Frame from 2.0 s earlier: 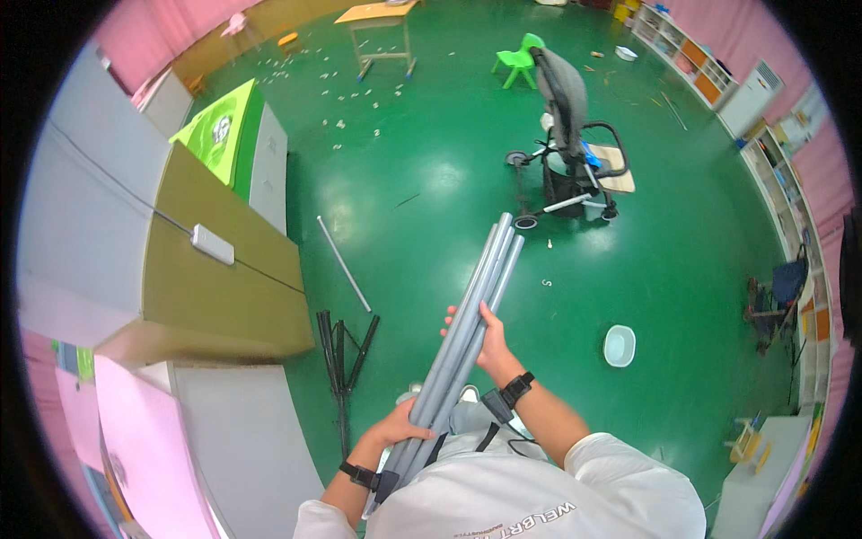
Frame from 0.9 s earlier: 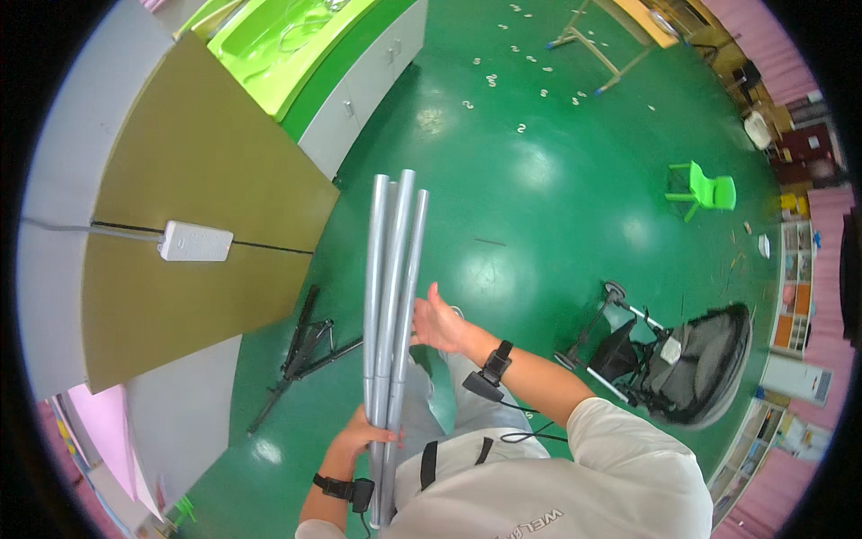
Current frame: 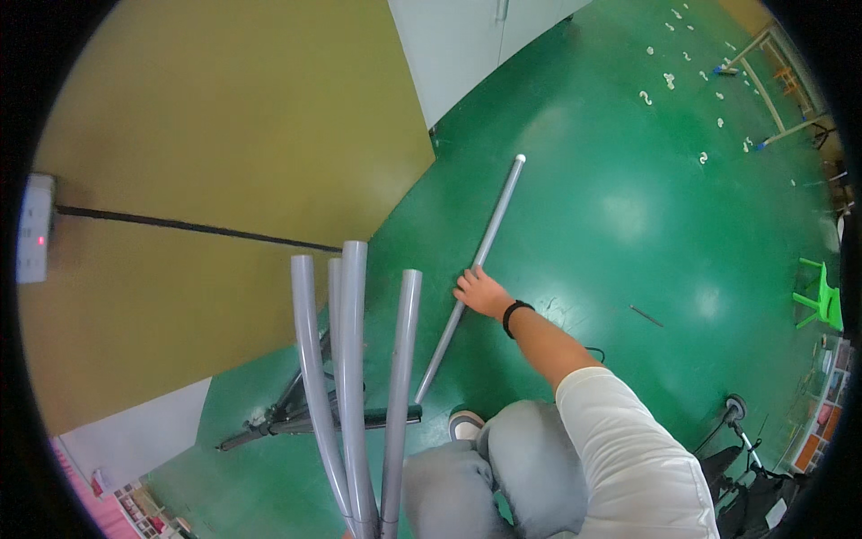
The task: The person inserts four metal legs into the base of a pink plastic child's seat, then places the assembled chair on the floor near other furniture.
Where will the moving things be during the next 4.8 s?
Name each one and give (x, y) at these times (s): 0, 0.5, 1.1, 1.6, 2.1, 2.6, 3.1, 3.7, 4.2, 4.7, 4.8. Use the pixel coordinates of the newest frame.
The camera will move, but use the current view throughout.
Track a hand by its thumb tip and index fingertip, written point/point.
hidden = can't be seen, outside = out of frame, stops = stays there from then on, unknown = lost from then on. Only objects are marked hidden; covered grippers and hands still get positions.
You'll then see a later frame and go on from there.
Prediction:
bundle of grey metal legs: (356, 431) (363, 459) hidden hidden hidden hidden hidden hidden hidden hidden hidden
grey metal leg: (473, 276) (585, 303) hidden hidden hidden hidden hidden hidden hidden hidden hidden
right hand: (468, 295)/(462, 290) (545, 314)/(551, 304) unknown

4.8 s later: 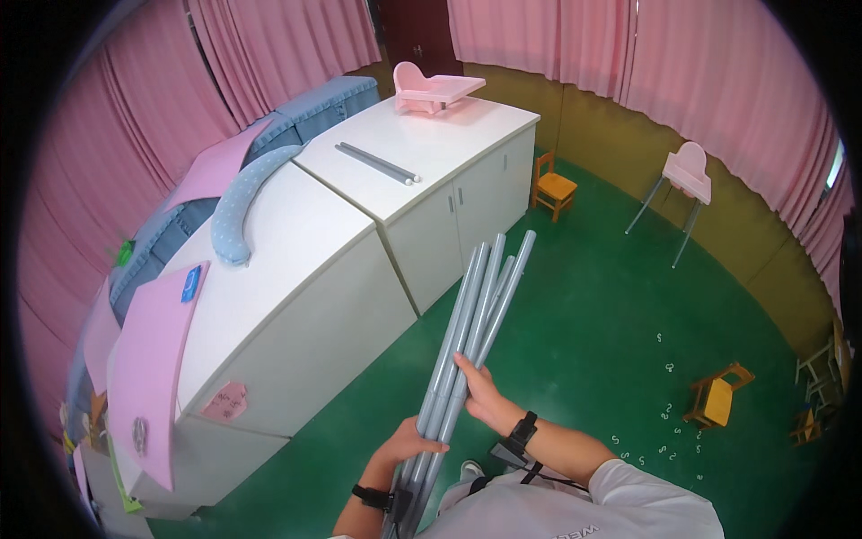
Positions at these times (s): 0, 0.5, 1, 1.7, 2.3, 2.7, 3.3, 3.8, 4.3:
bundle of grey metal legs: (450, 371) (414, 218) (385, 166) (385, 173) (383, 180) (379, 183) stops
grey metal leg: (481, 354) (428, 195) (390, 146) (389, 164) stops
pink plastic child's seat with tray: (432, 90) (432, 90) (432, 90) (432, 90) (432, 90) (432, 90) (432, 90) (436, 107) (442, 107)
left hand: (446, 447)/(441, 424) (417, 260)/(413, 256) (396, 169)/(394, 173) (396, 169)/(392, 173) (391, 179)/(382, 187) (385, 182)/(376, 186) (384, 181)/(377, 182) (417, 165)/(418, 168) (429, 131)/(427, 138)
right hand: (457, 356)/(453, 355) (411, 192)/(410, 200) (380, 146)/(384, 152) (379, 162)/(377, 162) (385, 167)/(384, 162) (391, 168)/(391, 163) (419, 145)/(415, 139) (471, 93)/(479, 94) (480, 102)/(485, 106)

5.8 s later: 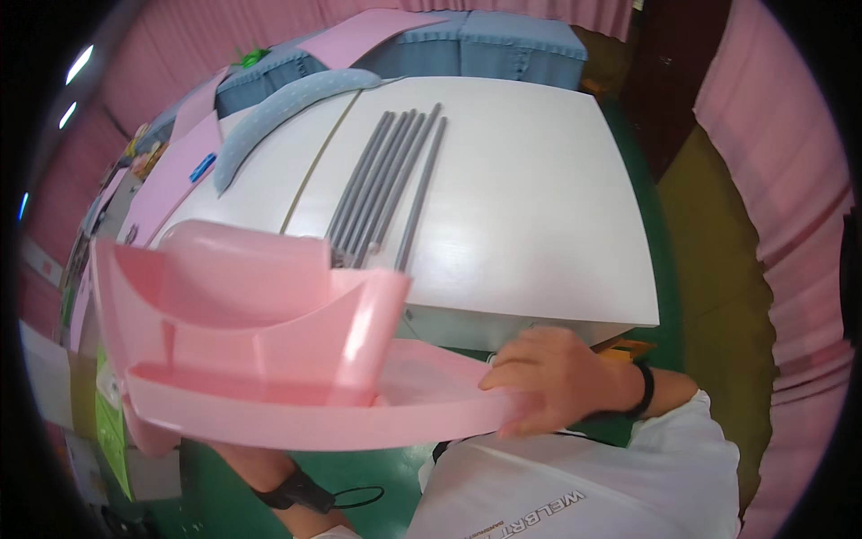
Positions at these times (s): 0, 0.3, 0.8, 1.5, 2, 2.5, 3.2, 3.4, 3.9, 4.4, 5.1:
grey metal leg: (422, 191) (422, 191) (419, 211) (446, 184) (323, 355) (366, 449) (357, 439) (359, 432) (368, 424) (383, 427) (376, 434)
pink plastic child's seat with tray: (276, 344) (240, 414) (286, 427) (295, 425) (304, 478) outside (321, 532) (323, 523) (327, 521) stops
left hand: (181, 419)/(163, 388) (178, 463)/(169, 444) (231, 426)/(227, 422) (276, 462)/(271, 453) (275, 495)/(281, 486) outside outside/(332, 537) (341, 536)/(335, 528) (345, 527)/(339, 519) stops
right hand: (504, 398)/(503, 371) (433, 225)/(440, 231) (422, 173)/(435, 182) (438, 132)/(439, 137) (342, 346)/(346, 347) (377, 440)/(372, 439) (368, 447)/(358, 444) (374, 454)/(360, 454) (360, 492)/(368, 479) (372, 495)/(383, 481) (358, 505)/(359, 493)

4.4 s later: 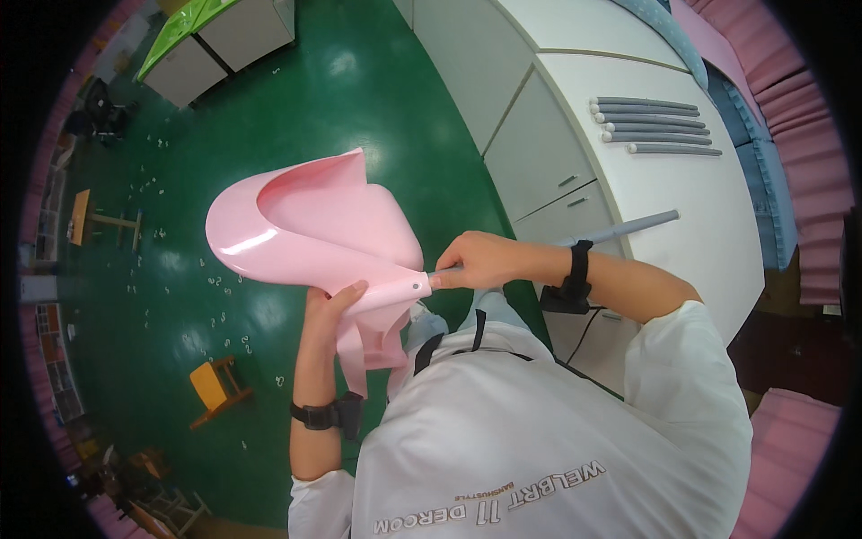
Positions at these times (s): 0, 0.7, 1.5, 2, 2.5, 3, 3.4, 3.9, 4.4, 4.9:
grey metal leg: (676, 148) (676, 148) (676, 148) (676, 148) (676, 148) (676, 148) (676, 148) (671, 160) (678, 181) (691, 202)
grey metal leg: (552, 251) (548, 247) (568, 309) (567, 272) (506, 217) (518, 230) (451, 250) (476, 222) (483, 197) (484, 210)
pink plastic child's seat with tray: (326, 259) (327, 252) (342, 219) (343, 231) (304, 258) (291, 322) (279, 315) (348, 270) (377, 271) (348, 263)
left hand: (360, 285)/(351, 271) (359, 281)/(351, 267) (409, 334)/(405, 308) (284, 321)/(287, 307) (245, 236)/(277, 232) (247, 343)/(224, 306) (238, 334)/(232, 309) (349, 235)/(325, 230) (339, 246)/(308, 234) (300, 255)/(295, 250)
right hand: (437, 284)/(453, 285) (417, 276)/(415, 265) (406, 79)/(389, 102) (341, 136)/(354, 148) (289, 234)/(322, 228) (385, 214)/(387, 203) (648, 155)/(645, 168) (666, 146)/(668, 164) (685, 178)/(685, 195) (703, 183)/(700, 186)

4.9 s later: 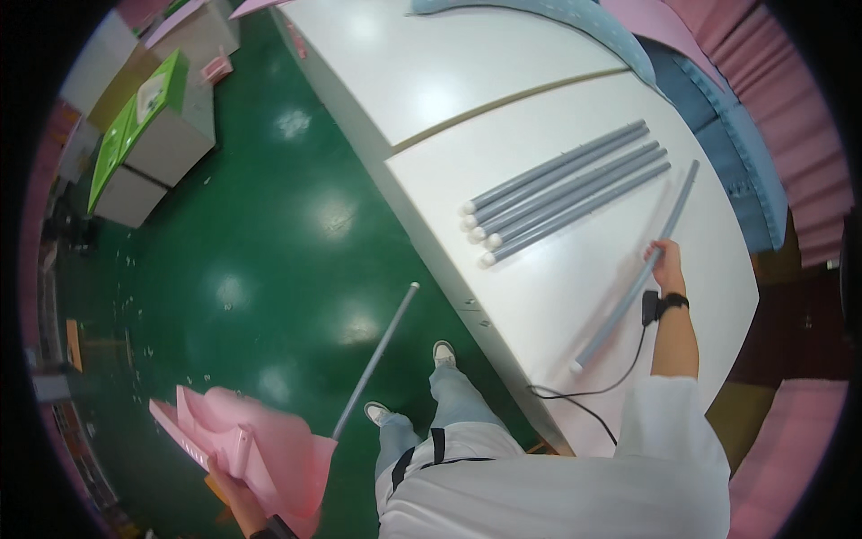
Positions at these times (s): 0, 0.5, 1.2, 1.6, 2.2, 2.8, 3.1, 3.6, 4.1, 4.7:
grey metal leg: (646, 272) (638, 223) (206, 496) (236, 512) (257, 502) (261, 480) (258, 469) (242, 470) (265, 482) (273, 480)
grey metal leg: (376, 360) (351, 424) (295, 496) (286, 510) (309, 534) (316, 516) (319, 502) (320, 481) (335, 486) (331, 494)
pink plastic child's seat with tray: (253, 451) (225, 459) (215, 509) outside outside (226, 529) (223, 515) (232, 507) (241, 488) (244, 487)
left hand: (213, 460)/(213, 447) (206, 472)/(212, 462) (218, 514)/(223, 506) outside outside outside/(225, 534) (219, 534)/(223, 523) (218, 517)/(227, 506) (235, 496)/(245, 489) (239, 494)/(249, 487)
right hand: (663, 237)/(659, 242) (653, 212)/(601, 188) (218, 465)/(236, 450) (245, 484)/(264, 475) (273, 478)/(285, 460) (281, 457)/(290, 436) (279, 447)/(285, 428) (269, 455)/(273, 432) (276, 496)/(284, 477) (279, 492)/(285, 479)

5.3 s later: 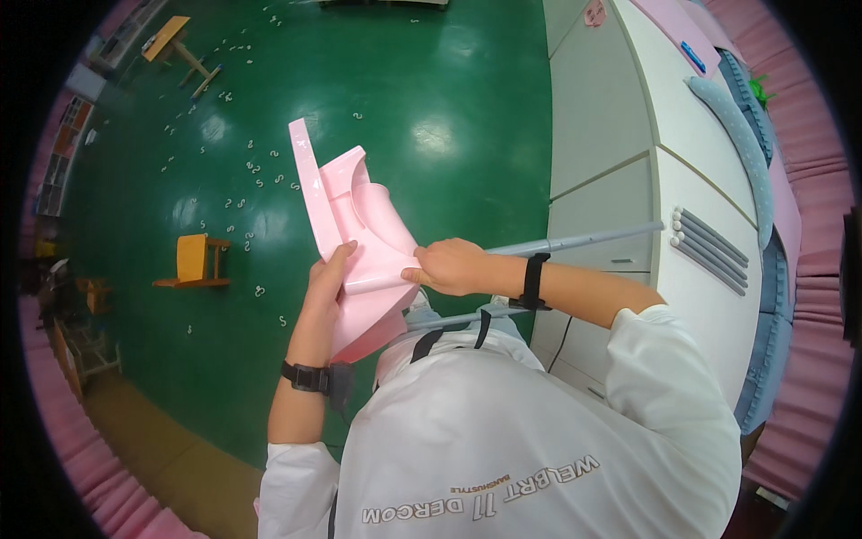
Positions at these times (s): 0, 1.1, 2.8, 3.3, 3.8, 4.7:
grey metal leg: (533, 248) (436, 217) (606, 192) (594, 177) (508, 193) (382, 227)
grey metal leg: (474, 317) (503, 273) (629, 258) (626, 261) (558, 328) (479, 327)
grey metal leg: (708, 267) (708, 267) (682, 287) (726, 319) (755, 173) (510, 219)
pink plastic child's seat with tray: (353, 245) (330, 199) hidden (554, 160) (384, 220) (275, 306)
left hand: (355, 246)/(355, 252) (328, 260)/(342, 259) (592, 129)/(568, 121) (562, 127)/(549, 120) (376, 184)/(397, 173) (240, 319)/(265, 294)
right hand: (406, 277)/(424, 265) (353, 179)/(343, 189) (714, 288)/(710, 294) (764, 307)/(753, 296) (781, 188)/(746, 202) (494, 232)/(512, 227)

